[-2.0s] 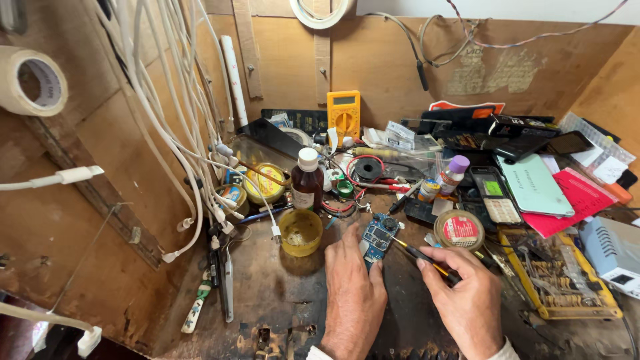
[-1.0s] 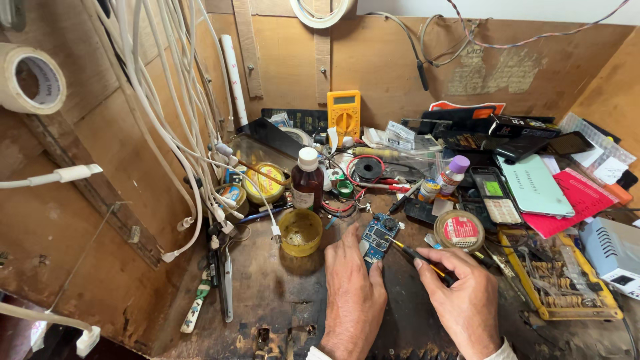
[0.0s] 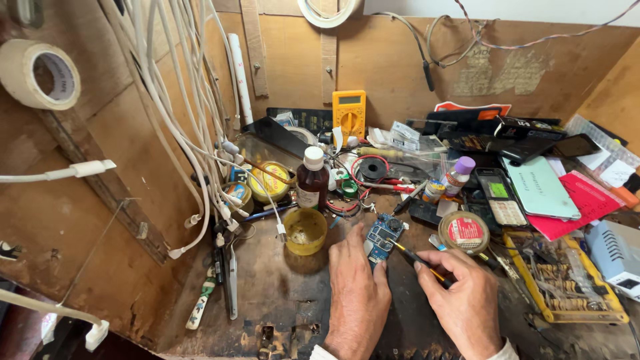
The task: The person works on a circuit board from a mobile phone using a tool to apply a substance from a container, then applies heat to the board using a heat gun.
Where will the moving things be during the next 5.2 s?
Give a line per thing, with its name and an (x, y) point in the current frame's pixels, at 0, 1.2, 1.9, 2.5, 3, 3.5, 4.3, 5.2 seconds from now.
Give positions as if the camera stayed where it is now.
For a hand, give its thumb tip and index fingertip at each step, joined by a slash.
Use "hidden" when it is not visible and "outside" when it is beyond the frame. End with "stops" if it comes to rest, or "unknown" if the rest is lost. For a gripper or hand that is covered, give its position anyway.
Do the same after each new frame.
right hand: (421, 265)/(424, 255) (410, 259)/(413, 247) (415, 259)/(418, 250) stops

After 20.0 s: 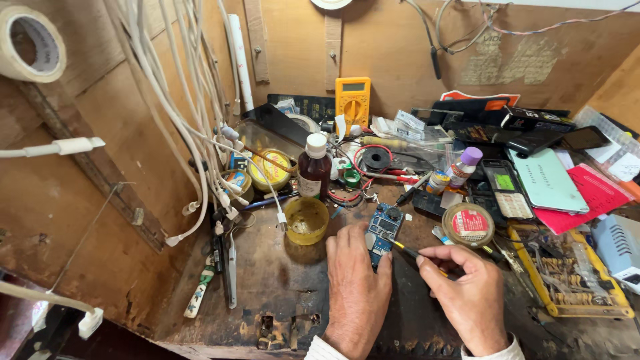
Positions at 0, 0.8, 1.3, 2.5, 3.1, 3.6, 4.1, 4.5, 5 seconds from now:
blue phone circuit board: (384, 232) (400, 240) (400, 235) (377, 229) stops
thin yellow and black tool: (421, 260) (444, 244) (443, 242) (432, 227) hidden hidden hidden hidden hidden
left hand: (386, 256)/(367, 225) (387, 250)/(388, 221) (377, 243)/(387, 215) (382, 268)/(354, 227) (209, 323)/(211, 289) outside outside outside outside
right hand: (421, 260)/(421, 255) (447, 244)/(453, 240) (443, 250)/(449, 243) (435, 232)/(442, 224) unknown

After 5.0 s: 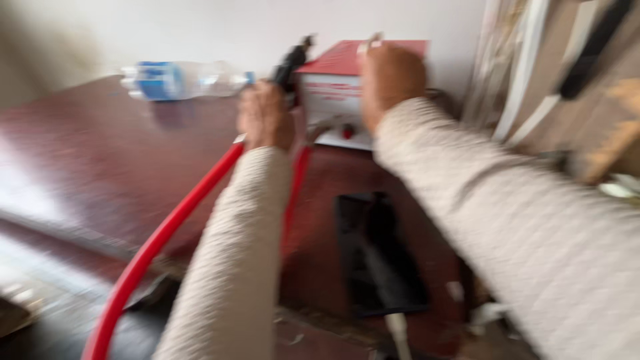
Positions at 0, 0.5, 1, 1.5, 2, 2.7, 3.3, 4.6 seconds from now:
black heat gun with red hose: (287, 69) (283, 62) (263, 28) (110, 53) hidden outside outside outside
left hand: (278, 100)/(268, 91) (278, 100)/(272, 91) (270, 73)/(254, 67) (117, 129)/(87, 89) (425, 268)/(389, 214) outside outside outside
right hand: (369, 54)/(374, 68) (390, 65)/(389, 70) (371, 79)/(380, 80) (268, 157)/(292, 152) (526, 359)/(530, 331) outside outside outside

